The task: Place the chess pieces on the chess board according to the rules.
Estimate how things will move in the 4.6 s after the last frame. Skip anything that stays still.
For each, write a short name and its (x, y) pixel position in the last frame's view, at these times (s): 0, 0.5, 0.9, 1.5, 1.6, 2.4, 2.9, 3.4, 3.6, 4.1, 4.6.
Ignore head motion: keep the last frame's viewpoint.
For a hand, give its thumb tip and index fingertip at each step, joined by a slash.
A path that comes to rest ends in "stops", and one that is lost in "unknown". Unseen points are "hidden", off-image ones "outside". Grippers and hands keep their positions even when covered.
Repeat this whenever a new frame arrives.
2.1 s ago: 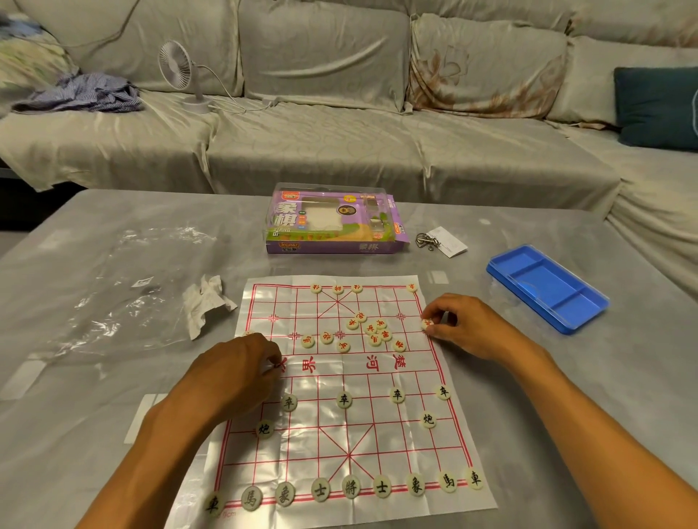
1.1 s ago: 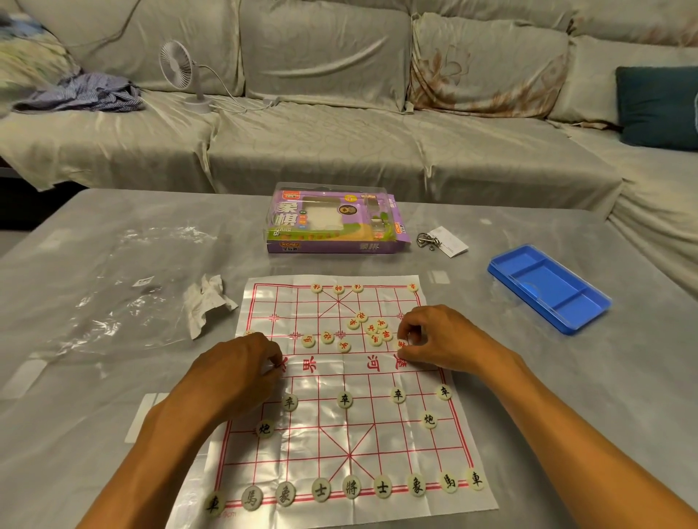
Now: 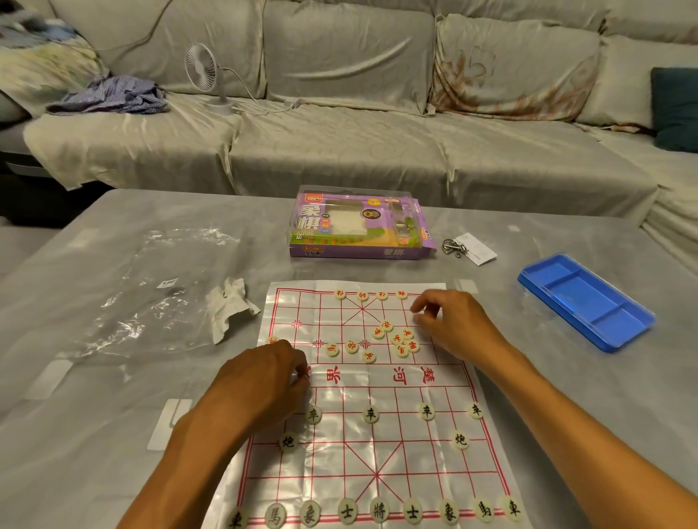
red elephant chess piece: (413, 346) (413, 346) (414, 351) (386, 309) (347, 297) (321, 294) stops
red horse chess piece: (332, 349) (332, 349) (332, 349) (332, 349) (332, 349) (332, 349) (332, 344) (331, 341) (330, 338) (294, 292) (295, 292)
right hand: (413, 314)/(409, 307) (410, 351)/(403, 333) (406, 356)/(401, 335) (372, 313)/(375, 300) (341, 300)/(344, 287) (324, 289)/(326, 274) (322, 345)/(324, 328) (322, 341)/(326, 323) (320, 337)/(325, 321) (288, 292)/(297, 280) (291, 293)/(300, 279)

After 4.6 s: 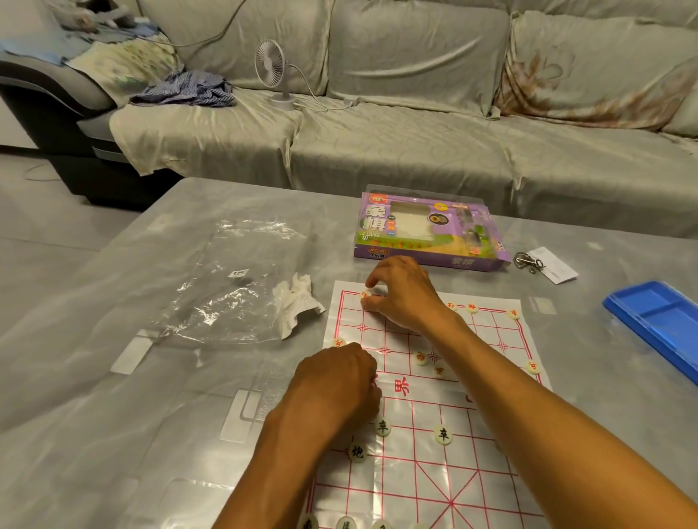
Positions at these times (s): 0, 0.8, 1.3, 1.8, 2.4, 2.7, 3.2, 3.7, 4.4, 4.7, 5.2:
red horse chess piece: hidden hidden (475, 373) (506, 325) (493, 310) hidden hidden hidden hidden (492, 312) (492, 312)
red chariot chess piece: (454, 349) (454, 349) (454, 349) (454, 349) (454, 349) (454, 349) (454, 349) (454, 349) (445, 346) (370, 297) (344, 288)
right hand: (359, 295)/(367, 282) (460, 363)/(452, 345) (467, 374)/(471, 357) (494, 328)/(503, 317) (484, 313)/(493, 304) (476, 338)/(478, 322) (469, 357)/(469, 337) (458, 358)/(450, 332) (435, 348)/(436, 331) (360, 298)/(365, 285) (338, 287)/(342, 276)

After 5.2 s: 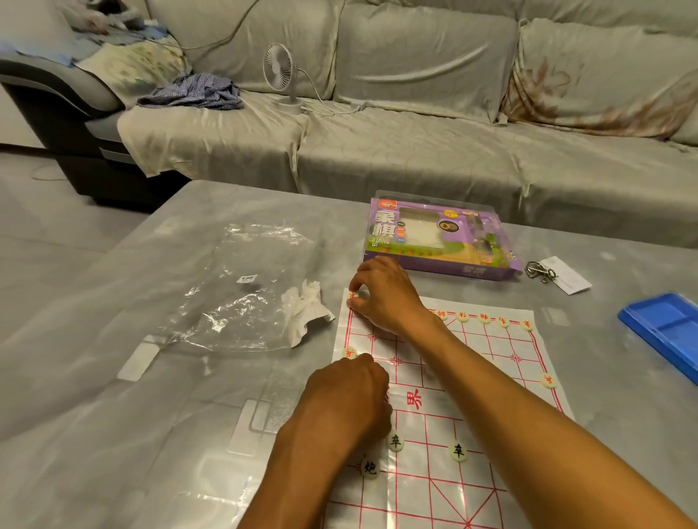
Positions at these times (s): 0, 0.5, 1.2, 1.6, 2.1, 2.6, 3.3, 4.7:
red cannon chess piece: (433, 371) (433, 371) (434, 370) (417, 351) (372, 336) stops
red cannon chess piece: (480, 357) (480, 357) (480, 357) (480, 357) (480, 357) (480, 357) (482, 360) (527, 357)
left hand: (388, 390)/(385, 379) (389, 391)/(386, 379) (378, 404)/(392, 391) (377, 406)/(393, 390) (381, 406)/(391, 387) (379, 407)/(394, 390) (390, 402)/(401, 387) (390, 401)/(402, 384)
right hand: (347, 294)/(351, 282) (401, 310)/(402, 296) (428, 370)/(430, 355) (410, 353)/(410, 337) (367, 335)/(368, 319) (498, 347)/(495, 331) (480, 353)/(465, 339) (512, 352)/(514, 338)

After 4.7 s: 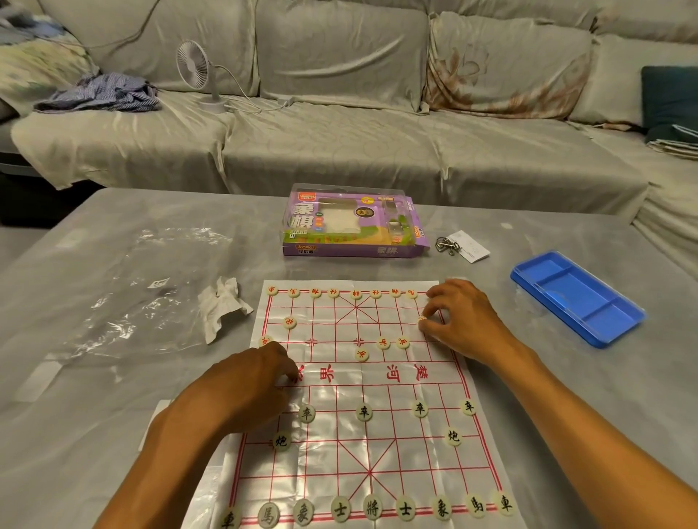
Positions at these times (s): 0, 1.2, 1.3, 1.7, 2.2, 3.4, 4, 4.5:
red soldier chess piece: (362, 356) (362, 353) (361, 355) (358, 356) (326, 347) (310, 342) stops
red soldier chess piece: (383, 342) hidden hidden hidden hidden (382, 343) (375, 343) (360, 348)
left hand: (298, 377)/(313, 361) (297, 378)/(312, 363) (297, 380)/(312, 363) (296, 380)/(311, 364) (289, 394)/(311, 362) stops
right hand: (415, 318)/(419, 306) (353, 356)/(352, 337) (355, 357)/(351, 335) (354, 361)/(348, 339) (317, 345)/(319, 330) (376, 342)/(377, 320) (369, 345)/(370, 331) (364, 345)/(359, 331)

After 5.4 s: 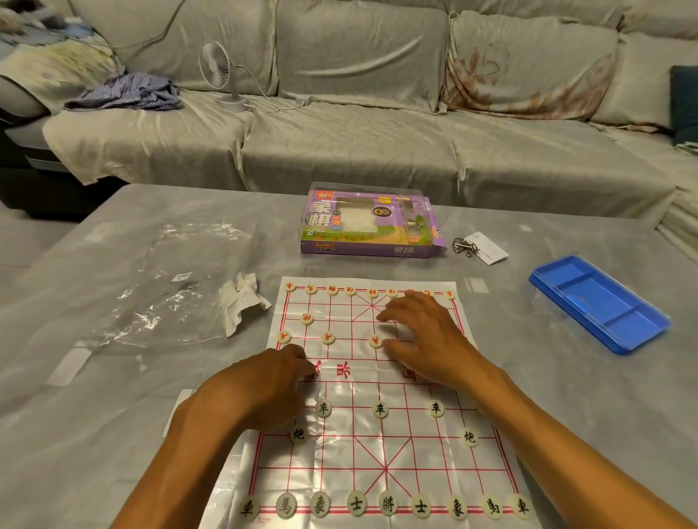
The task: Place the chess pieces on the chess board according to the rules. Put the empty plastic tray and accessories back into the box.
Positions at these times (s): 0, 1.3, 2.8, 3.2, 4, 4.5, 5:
left hand: (308, 384)/(330, 356) (309, 381)/(332, 356) (310, 383)/(331, 357) (302, 370)/(316, 349) (329, 386)/(331, 316) (373, 384)/(375, 321) (351, 364)/(350, 319)
right hand: (385, 333)/(379, 312) (457, 335)/(458, 318) (373, 340)/(373, 325) (374, 340)/(375, 325) (444, 397)/(447, 362) (577, 346)/(588, 315) (587, 323)/(593, 302)

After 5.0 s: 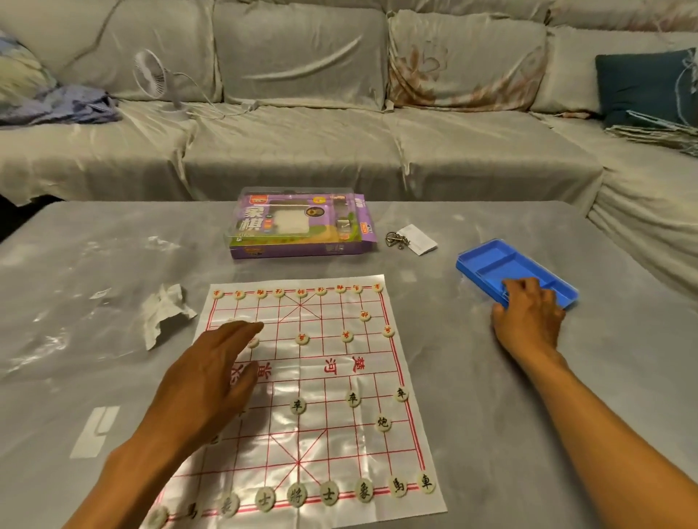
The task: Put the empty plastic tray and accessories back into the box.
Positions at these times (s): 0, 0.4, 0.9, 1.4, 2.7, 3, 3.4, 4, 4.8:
blue plastic tray with clear lid: (515, 277) (494, 286) (515, 378) (523, 378) (512, 370) (510, 369) (494, 362) (493, 360) (504, 366)
left hand: (260, 365)/(260, 321) (261, 369)/(264, 329) (312, 461)/(330, 410) (474, 477)/(487, 431) (515, 485)/(499, 437) (517, 471)/(496, 428) (517, 483)/(500, 431) (518, 482)/(503, 431) (436, 277)/(430, 253)
right hand: (501, 303)/(507, 283) (480, 310)/(490, 305) (509, 415)/(522, 407) (514, 410)/(526, 412) (548, 423)/(532, 323) (555, 341)/(551, 309) (552, 325)/(576, 322) (546, 322)/(566, 332) (506, 343)/(502, 329)

